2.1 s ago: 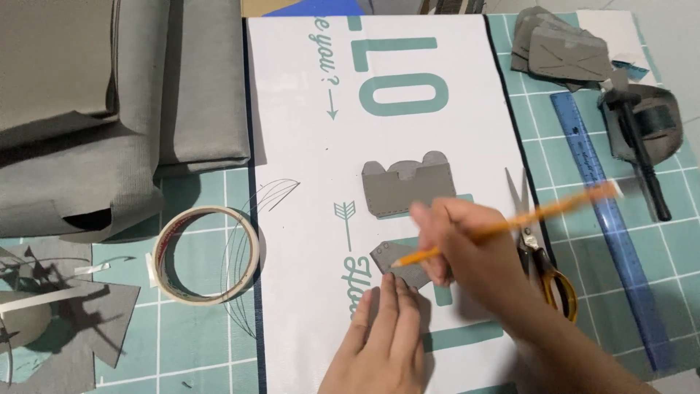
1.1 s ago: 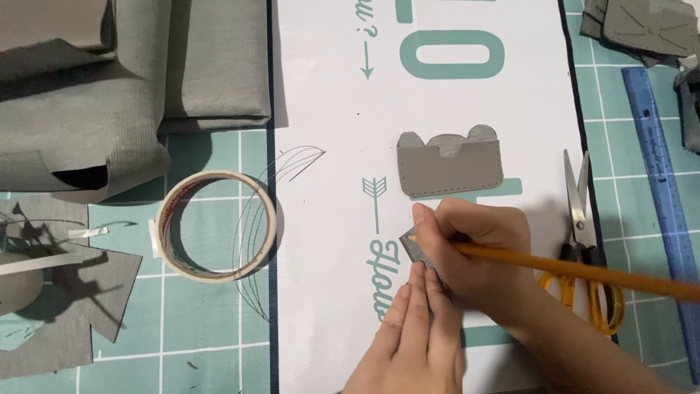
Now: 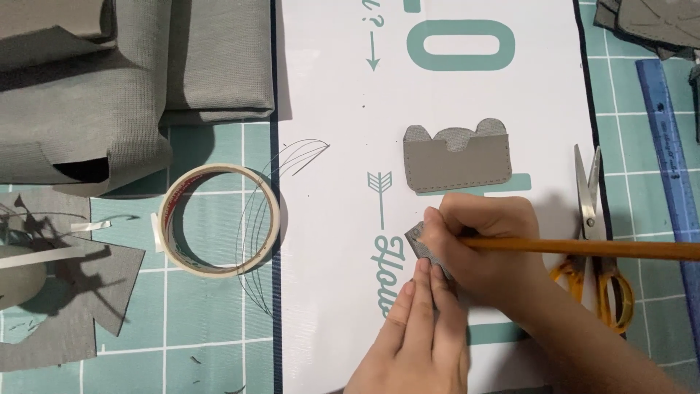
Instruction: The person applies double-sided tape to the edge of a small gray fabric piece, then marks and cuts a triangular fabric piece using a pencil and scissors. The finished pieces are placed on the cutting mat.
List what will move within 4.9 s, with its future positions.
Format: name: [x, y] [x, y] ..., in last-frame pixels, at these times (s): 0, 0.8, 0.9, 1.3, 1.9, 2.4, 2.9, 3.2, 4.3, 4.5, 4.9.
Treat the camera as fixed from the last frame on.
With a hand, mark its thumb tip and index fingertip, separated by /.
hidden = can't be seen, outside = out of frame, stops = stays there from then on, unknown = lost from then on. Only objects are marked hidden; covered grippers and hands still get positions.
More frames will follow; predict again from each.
orange pencil: [563, 247] [567, 251] [566, 251] outside outside stops
orange-handled scissors: [592, 234] [592, 234] [592, 234] [592, 234] [592, 234] [607, 256] [628, 288] [593, 307] [491, 312] [495, 317] [494, 321]
triangular gray fabric piece: [422, 246] [424, 245] [423, 247] [457, 250] [459, 253] [446, 240] [477, 273] [481, 263] [473, 294] [471, 292] [460, 280]
left hand: [457, 326]/[449, 278] [459, 327]/[452, 278] [458, 324]/[451, 277] [456, 317]/[454, 282] [462, 279]/[418, 226] [441, 263]/[430, 219] [473, 252]/[487, 233] [492, 276]/[482, 238] [504, 308]/[470, 305] [504, 308]/[471, 304] [500, 298]/[469, 296]
right hand: [434, 212]/[477, 246] [436, 206]/[482, 240] [431, 212]/[477, 245] [638, 153]/[647, 190] [697, 253]/[688, 213] [572, 322]/[614, 314] [639, 358]/[652, 313] [584, 333]/[567, 291] [490, 305]/[460, 344] [497, 315]/[461, 332] [491, 333]/[463, 351]

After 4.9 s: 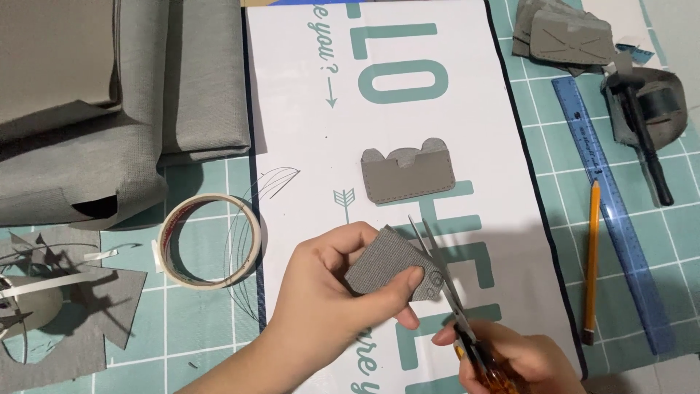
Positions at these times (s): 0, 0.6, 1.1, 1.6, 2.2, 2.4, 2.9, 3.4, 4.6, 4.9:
orange-handled scissors: [459, 315] [456, 305] [456, 312] [456, 321] [454, 326] [452, 327] [448, 312] [455, 314] [443, 310] [441, 313]
triangular gray fabric piece: [392, 266] [390, 245] [385, 249] [397, 237] [411, 234] [419, 230] [431, 210] [455, 221] [449, 226] [450, 227]
left hand: [422, 276]/[400, 278] [416, 264]/[405, 237] [415, 268]/[399, 263] [406, 261]/[394, 239] [395, 242]/[373, 247] [359, 215]/[374, 210] [418, 275]/[409, 273] [420, 274]/[410, 279] [412, 279]/[406, 284] [415, 284]/[406, 285]
right hand: [462, 328]/[438, 348] [455, 317]/[435, 333] [467, 343]/[438, 335] [466, 341]/[445, 348] [447, 347]/[468, 373] [467, 370]/[440, 356] [445, 320]/[432, 340] [457, 332]/[451, 356] [442, 318]/[411, 333] [447, 336]/[411, 331]

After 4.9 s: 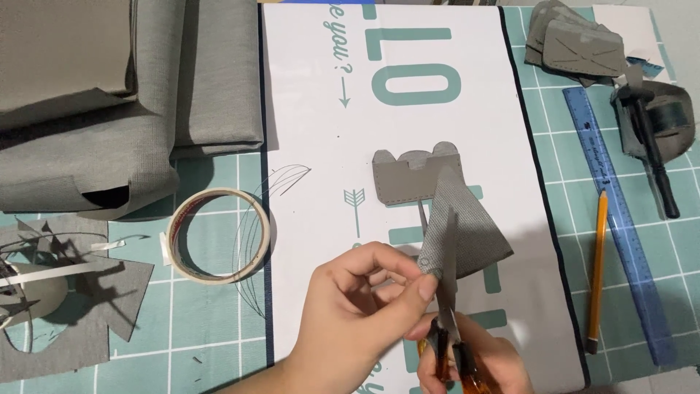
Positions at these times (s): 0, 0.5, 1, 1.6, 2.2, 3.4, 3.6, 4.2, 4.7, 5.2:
triangular gray fabric piece: [466, 230] [469, 227] [472, 242] [488, 266] [498, 269] [501, 293] [493, 303] [492, 293] [479, 311] [478, 308]
right hand: [451, 339]/[414, 333] [434, 313]/[443, 380] [442, 321]/[433, 343] [462, 328]/[442, 352] [449, 329]/[436, 351] [453, 342]/[442, 356] [461, 347]/[444, 357] [448, 328]/[438, 350] [458, 337]/[444, 359] [455, 333]/[441, 355]

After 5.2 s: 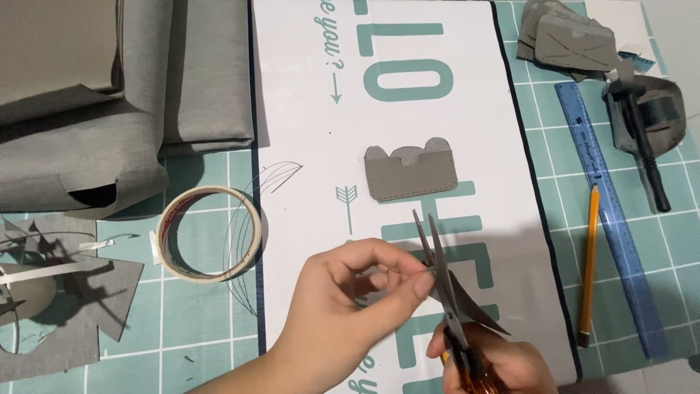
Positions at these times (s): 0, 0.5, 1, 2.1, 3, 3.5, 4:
orange-handled scissors: [452, 315] [453, 321] [453, 323] [455, 324] [453, 323] [473, 295] [470, 259]
triangular gray fabric piece: [470, 306] [459, 307] [410, 265] [403, 271] [402, 271] [419, 265] [419, 265]
left hand: [427, 280]/[424, 283] [426, 281]/[420, 289] [426, 281]/[417, 288] [431, 288]/[424, 294] [426, 281]/[418, 288] [418, 269]/[416, 278] [397, 344]/[448, 344]
right hand: [450, 331]/[436, 352] [449, 333]/[447, 363] [447, 341]/[461, 374] [454, 338]/[441, 367] [452, 340]/[443, 365] [476, 351]/[456, 315] [493, 309]/[494, 239]

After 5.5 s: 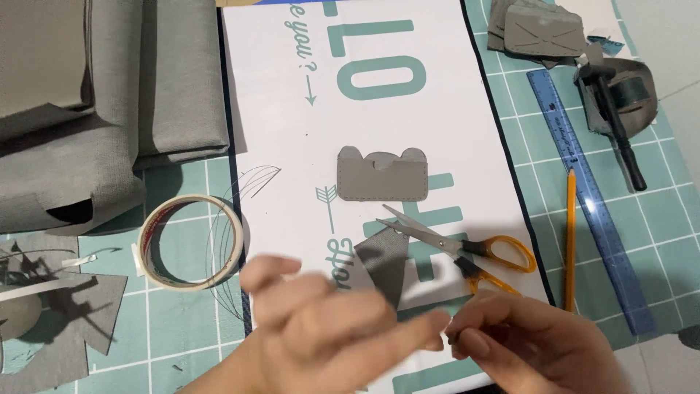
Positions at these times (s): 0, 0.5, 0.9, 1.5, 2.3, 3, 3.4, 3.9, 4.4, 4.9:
triangular gray fabric piece: [384, 260] [384, 260] [384, 260] [384, 260] [384, 258] [393, 257] [412, 287] [410, 283] [396, 289] [390, 289]
tiny round gray fabric cutout: [453, 335] [449, 320] [437, 324] [432, 323] [421, 273] [443, 256] [442, 272] [435, 269] [423, 275] [423, 275]
left hand: outside/[437, 315] [440, 329]/[449, 310] [436, 331]/[430, 309] [430, 327]/[421, 308] [408, 281]/[362, 222] [391, 268]/[398, 240] [414, 299]/[425, 253] [413, 292]/[415, 292] [417, 279]/[409, 291] [415, 279]/[405, 294]
right hand: [463, 341]/[449, 334] [452, 324]/[449, 334] [448, 327]/[445, 322] [445, 323]/[441, 324] [430, 280]/[426, 284] [453, 265]/[443, 265] [446, 278]/[440, 277] [441, 276]/[439, 278] [431, 283]/[435, 282] [433, 286]/[432, 275]

